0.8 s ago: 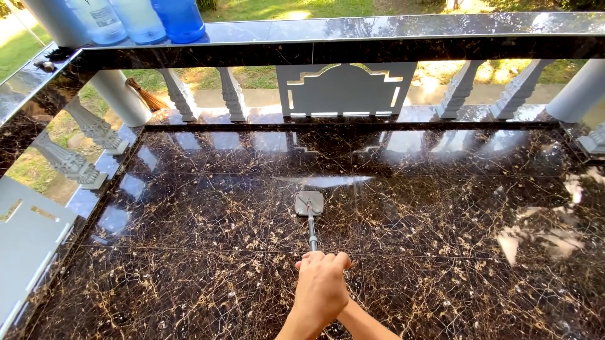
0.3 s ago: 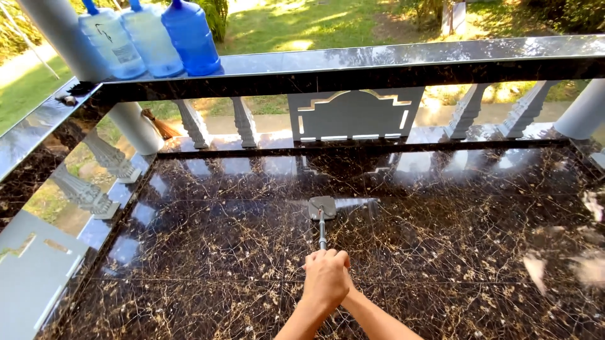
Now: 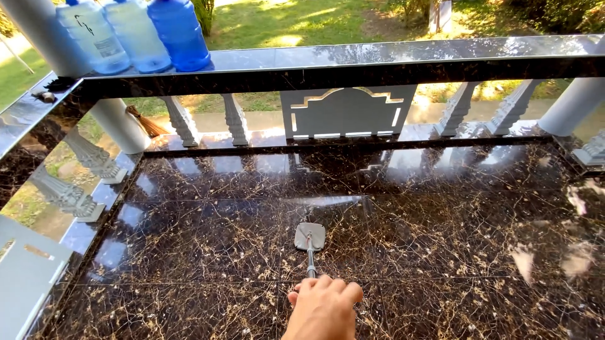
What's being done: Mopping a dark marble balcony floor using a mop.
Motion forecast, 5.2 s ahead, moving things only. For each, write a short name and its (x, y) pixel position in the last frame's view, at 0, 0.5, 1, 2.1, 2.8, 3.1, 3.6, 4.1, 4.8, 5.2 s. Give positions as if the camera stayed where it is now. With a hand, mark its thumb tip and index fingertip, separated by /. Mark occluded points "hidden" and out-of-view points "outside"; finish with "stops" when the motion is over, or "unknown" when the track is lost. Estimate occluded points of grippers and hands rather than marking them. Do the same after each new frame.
gray flat mop with metal handle: (310, 255) (311, 219) (296, 238) (281, 244) (286, 189) (287, 168) (287, 144) (277, 169) (243, 234) (265, 223)
left hand: (346, 310)/(349, 307) (329, 264)/(338, 256) (314, 291)/(326, 284) (311, 307)/(313, 285) (298, 235)/(306, 228) (299, 205)/(304, 200) (296, 176)/(299, 174) (286, 207)/(288, 202) (252, 264)/(262, 254) (277, 274)/(285, 271)
right hand: (309, 275)/(308, 266) (311, 249)/(304, 249) (295, 278)/(297, 266) (277, 287)/(280, 271) (281, 230)/(281, 219) (282, 208)/(283, 195) (286, 175)/(282, 174) (272, 205)/(273, 200) (242, 269)/(245, 256) (267, 257)/(264, 256)

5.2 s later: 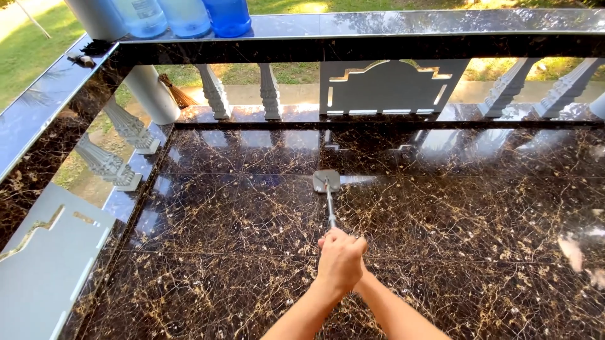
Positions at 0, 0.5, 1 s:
gray flat mop with metal handle: (330, 201) (344, 239) (355, 249)
left hand: (352, 255)/(360, 252) (370, 295)/(380, 288) (388, 326)/(397, 318)
right hand: (328, 235)/(323, 234) (318, 279)/(321, 266) (338, 297)/(343, 292)

